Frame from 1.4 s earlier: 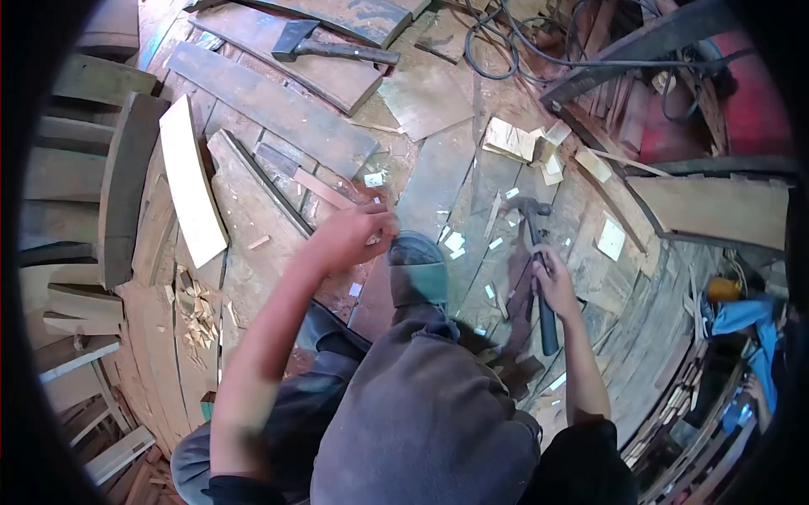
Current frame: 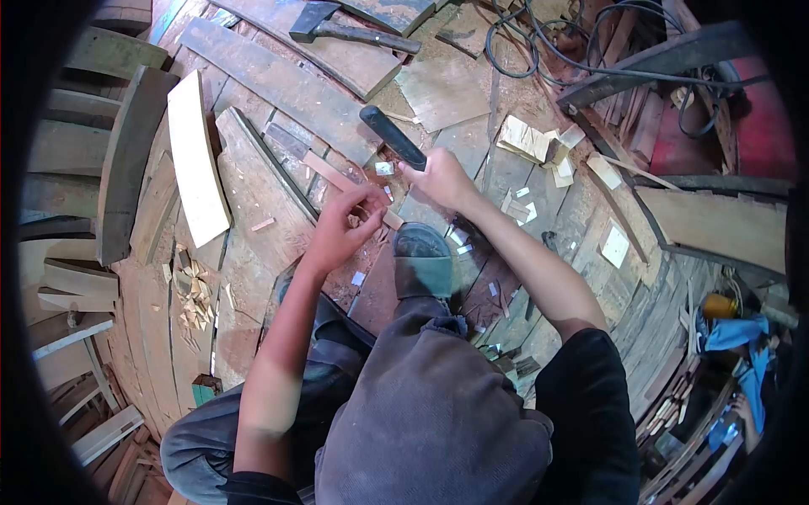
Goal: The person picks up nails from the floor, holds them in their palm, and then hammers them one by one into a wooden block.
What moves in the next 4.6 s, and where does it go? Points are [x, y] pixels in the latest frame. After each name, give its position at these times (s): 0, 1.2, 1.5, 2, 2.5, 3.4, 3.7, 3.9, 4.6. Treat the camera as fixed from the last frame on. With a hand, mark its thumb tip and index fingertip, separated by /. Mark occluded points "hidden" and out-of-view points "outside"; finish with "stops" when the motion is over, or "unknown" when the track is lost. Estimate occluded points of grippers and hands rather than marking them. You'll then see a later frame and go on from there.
claw hammer with black grip: [415, 159] [575, 265] [575, 302] [565, 282] [561, 270] stops
left hand: [381, 213]/[383, 201] [453, 222]/[453, 221] [457, 219]/[460, 215] [455, 213]/[459, 202] [429, 224]/[431, 218] [413, 231]/[413, 219] [419, 234]/[421, 223] [418, 237]/[418, 225] [393, 209]/[411, 204]
right hand: [399, 167]/[418, 175] [585, 246]/[579, 267] [589, 282]/[578, 304] [568, 263]/[574, 265] [529, 242]/[531, 238] [477, 269]/[478, 263] [467, 260]/[471, 255] [467, 259]/[471, 255] [421, 242]/[428, 233]

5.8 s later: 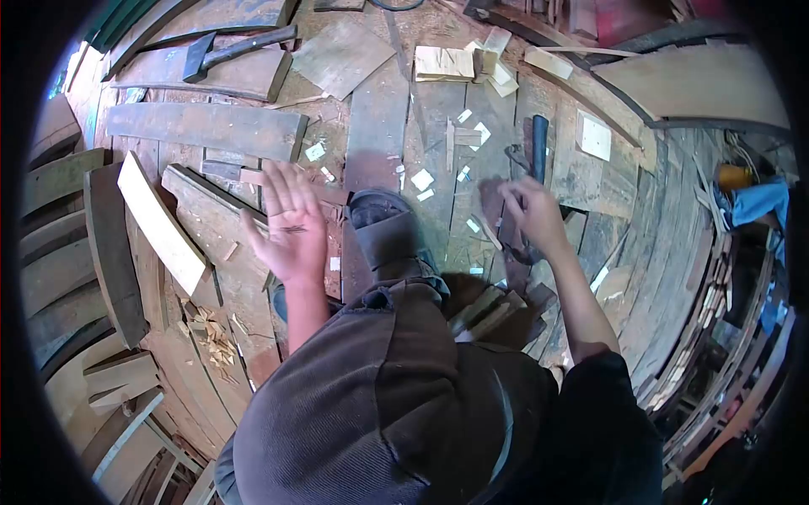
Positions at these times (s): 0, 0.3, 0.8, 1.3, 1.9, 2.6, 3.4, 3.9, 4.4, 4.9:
handful of small nails: [295, 229] [274, 234] [279, 234] [284, 234] [290, 234] [297, 233] [295, 232] [283, 232] [270, 233] [277, 238]
left hand: [239, 212]/[261, 170] [221, 223]/[237, 180] unknown
right hand: [506, 196]/[506, 192] [489, 250]/[494, 241] [503, 230]/[506, 223] [507, 228]/[512, 224] [483, 228]/[490, 225] [482, 221]/[490, 218] [628, 93]/[634, 99] outside [446, 177]/[447, 171] [445, 143]/[445, 135]

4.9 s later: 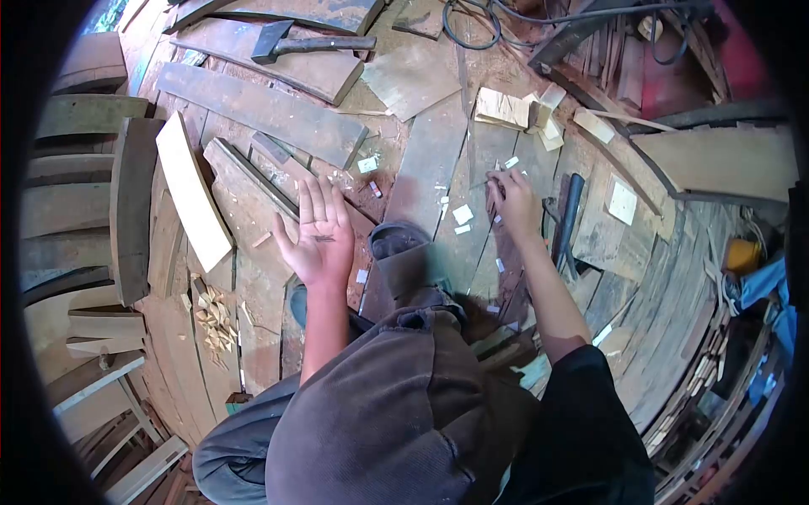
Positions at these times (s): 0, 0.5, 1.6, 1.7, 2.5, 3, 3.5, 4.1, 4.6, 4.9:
handful of small nails: [324, 239] [340, 236] [311, 240] [313, 240] [314, 243] [311, 253] hidden hidden hidden [354, 260]
left hand: [271, 213]/[302, 178] [294, 209]/[329, 178] [259, 226]/[283, 186] [261, 224]/[286, 184] [264, 229]/[283, 187] [256, 239]/[278, 190] [275, 237]/[299, 189] [305, 238]/[329, 191] [274, 241]/[298, 191] [270, 231]/[329, 165]
right hand: [493, 184]/[495, 177] [492, 163]/[496, 162] [483, 228]/[480, 215] [499, 233]/[497, 220] [497, 306]/[498, 292] [497, 305]/[499, 294] [500, 302]/[499, 296] [494, 304]/[498, 300] [492, 301]/[492, 296] [489, 252]/[496, 245]

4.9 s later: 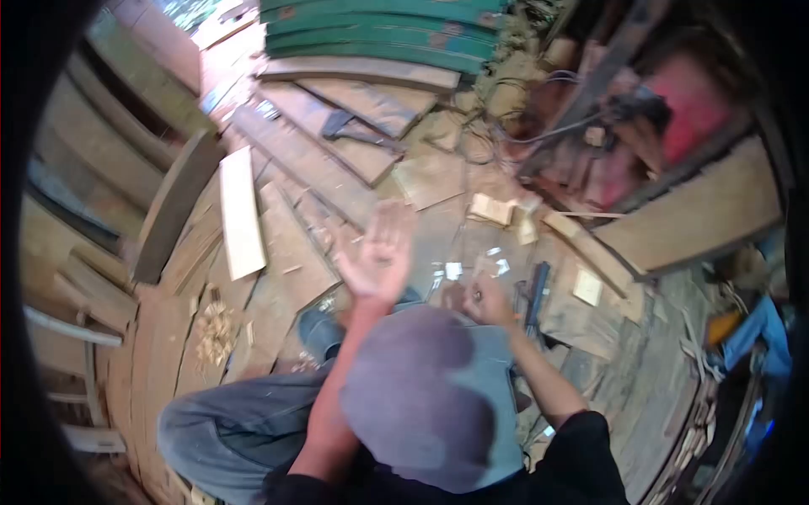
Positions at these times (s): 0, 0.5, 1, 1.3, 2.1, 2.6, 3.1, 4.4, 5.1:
handful of small nails: [382, 261] [383, 242] [304, 252] [314, 251] [320, 256] [321, 257] [324, 259] [347, 244] [306, 263]
left hand: [339, 228]/[382, 203] [331, 211]/[375, 181] [272, 237]/[294, 203] [281, 234]/[303, 201] [290, 237]/[307, 208] [290, 238]/[308, 210] [291, 239]/[312, 212] [302, 222]/[343, 184] [267, 250]/[286, 213]
right hand: [467, 296]/[472, 291] [412, 238]/[412, 227] [509, 360]/[510, 356] [489, 359]/[488, 351] [503, 337]/[505, 335] [481, 360]/[481, 358] [478, 365]/[480, 363] [359, 249]/[354, 237] [511, 272]/[514, 264]

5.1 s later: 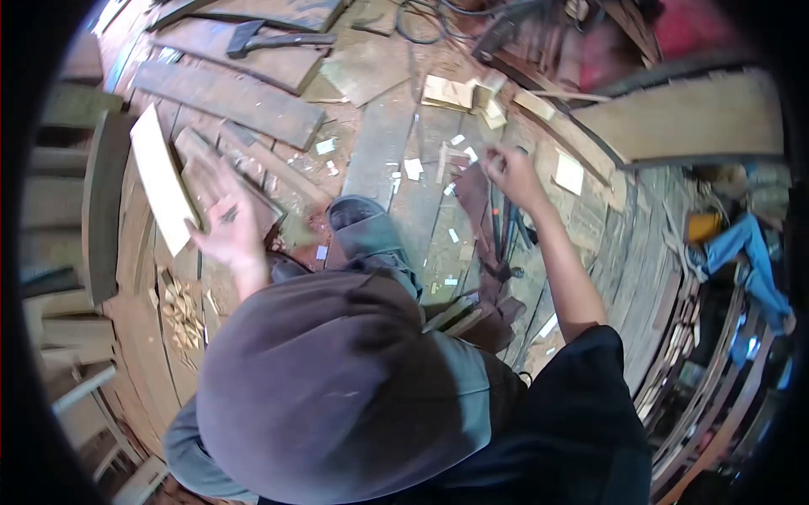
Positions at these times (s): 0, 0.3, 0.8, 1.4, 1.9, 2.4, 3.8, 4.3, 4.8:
handful of small nails: [229, 216] [209, 226] [213, 227] [243, 216] [272, 226] [235, 225] hidden hidden hidden
left hand: [181, 220]/[189, 166] [169, 232]/[170, 183] [168, 230]/[172, 177] [194, 212]/[209, 161] [214, 207]/[244, 152] [190, 226]/[199, 182] [252, 186]/[273, 176] [278, 193]/[298, 187] [269, 194]/[289, 186]
right hand: [485, 165]/[487, 155] [485, 224]/[489, 219] [460, 182]/[460, 174] [458, 185]/[463, 177] [277, 240]/[278, 210] [462, 175]/[461, 170] [517, 291]/[516, 295] [526, 285]/[523, 287] [562, 310]/[563, 309]

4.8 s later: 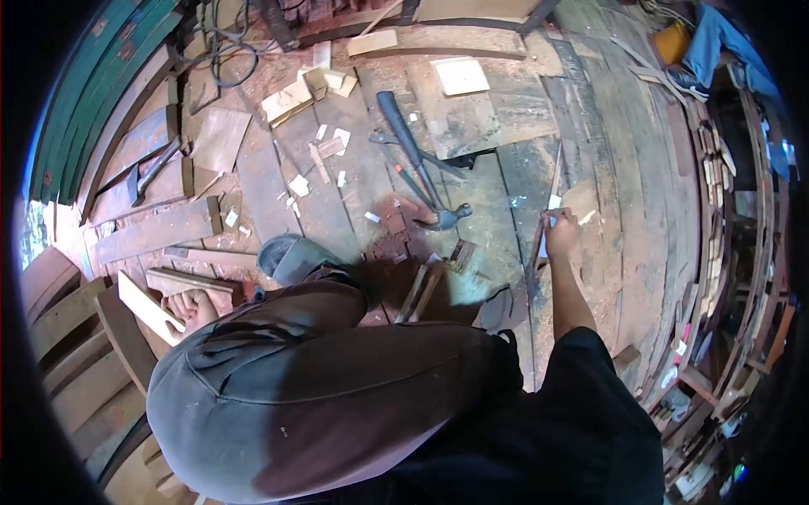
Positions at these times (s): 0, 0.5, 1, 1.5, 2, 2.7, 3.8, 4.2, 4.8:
claw hammer with black grip: [413, 157] [413, 157] [413, 157] [413, 157] [413, 157] [413, 157] [448, 89] [420, 100] [420, 100]
pincers with orange-marked handles: [398, 158] [398, 158] [398, 158] [398, 158] [398, 158] [398, 158] [431, 108] [414, 103] [414, 103]
left hand: [186, 298]/[193, 285] [169, 321]/[171, 308] [167, 325]/[168, 311] [172, 321]/[173, 308] [173, 312]/[173, 300] [175, 313]/[176, 300] [170, 319]/[172, 307] [172, 317]/[173, 305] [174, 308]/[174, 296]
right hand: [546, 218]/[548, 216] [490, 186]/[491, 179] [457, 185]/[455, 180] [434, 121]/[429, 124] outside [399, 130]/[410, 123] [459, 127]/[468, 114] [422, 131]/[418, 123] [391, 135]/[390, 129]

